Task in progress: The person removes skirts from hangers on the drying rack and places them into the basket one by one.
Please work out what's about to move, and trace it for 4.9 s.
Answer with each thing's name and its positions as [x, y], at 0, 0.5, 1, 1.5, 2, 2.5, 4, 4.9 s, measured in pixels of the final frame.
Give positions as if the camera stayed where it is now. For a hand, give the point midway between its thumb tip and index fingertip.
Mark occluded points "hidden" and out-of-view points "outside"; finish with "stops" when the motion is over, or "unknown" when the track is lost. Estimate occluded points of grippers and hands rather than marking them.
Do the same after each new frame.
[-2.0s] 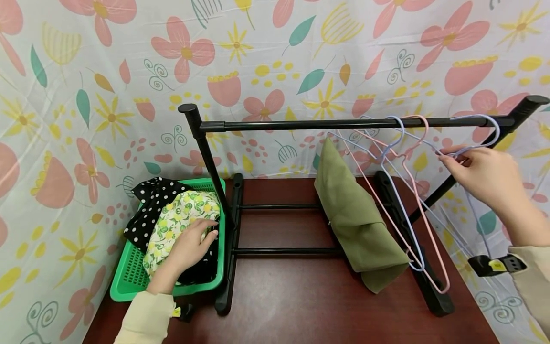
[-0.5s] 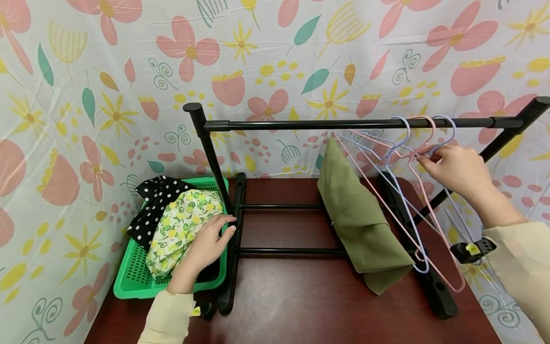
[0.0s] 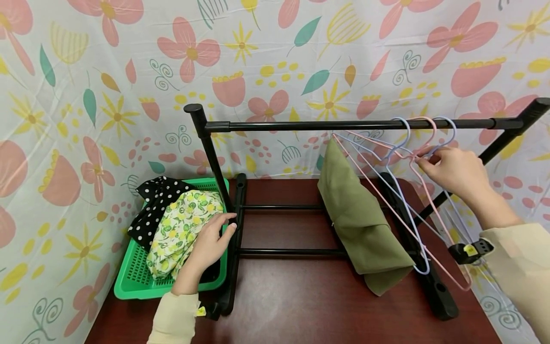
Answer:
light blue hanger: [389, 188] [389, 188] [389, 188] [389, 188] [389, 188] [389, 188] [385, 188] [380, 182]
left hand: [246, 220] [243, 217] [241, 215] [244, 215] [248, 217] [252, 221] [263, 227] [265, 226]
right hand: [430, 164] [428, 166] [445, 159] [448, 162] [423, 163] [402, 163] [393, 167] [386, 159]

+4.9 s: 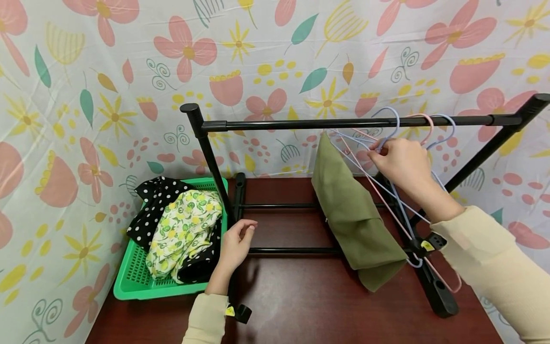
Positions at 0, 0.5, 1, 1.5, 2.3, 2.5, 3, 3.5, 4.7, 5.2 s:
olive green skirt: [352, 215] [349, 213] [343, 212] [335, 210] [320, 210] [317, 210] [310, 210] [307, 210] [308, 210] [303, 209]
light blue hanger: [378, 180] [375, 176] [368, 174] [360, 172] [344, 172] [339, 173] [330, 174] [327, 176] [339, 174] [340, 175]
left hand: [264, 225] [269, 217] [276, 218] [282, 218] [289, 219] [289, 217] [292, 216] [296, 216] [282, 219] [272, 220]
right hand: [384, 157] [383, 155] [377, 153] [369, 152] [345, 151] [338, 148] [328, 152] [324, 153] [339, 149] [348, 156]

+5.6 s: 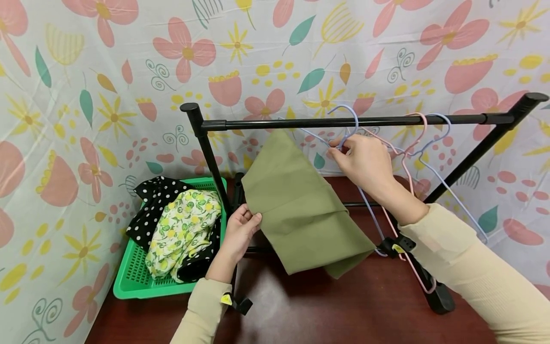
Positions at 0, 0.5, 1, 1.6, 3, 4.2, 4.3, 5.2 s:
olive green skirt: [299, 206] [298, 207] [296, 206] [293, 203] [288, 196] [276, 188] [275, 188] [268, 188]
light blue hanger: [339, 174] [341, 175] [339, 176] [340, 176] [347, 174] [352, 174] stops
left hand: [270, 211] [273, 204] [271, 199] [263, 190] [236, 179] [212, 169] [210, 168] [191, 162]
right hand: [343, 153] [341, 153] [340, 152] [345, 159] [358, 155] stops

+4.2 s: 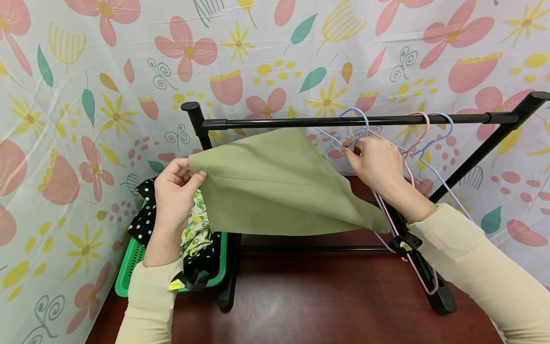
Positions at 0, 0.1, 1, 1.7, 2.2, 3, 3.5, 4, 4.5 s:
olive green skirt: [277, 187] [276, 187] [269, 187] [191, 224] [175, 216] [158, 198] [166, 213] [175, 234] [181, 239]
light blue hanger: [353, 174] [353, 174] [354, 176] [362, 178] [365, 179] stops
left hand: [212, 169] [211, 167] [191, 161] [141, 160] [109, 147] [83, 131] [104, 143] [135, 177] [160, 200]
right hand: [360, 155] [359, 155] [359, 156] [363, 152] [373, 157] stops

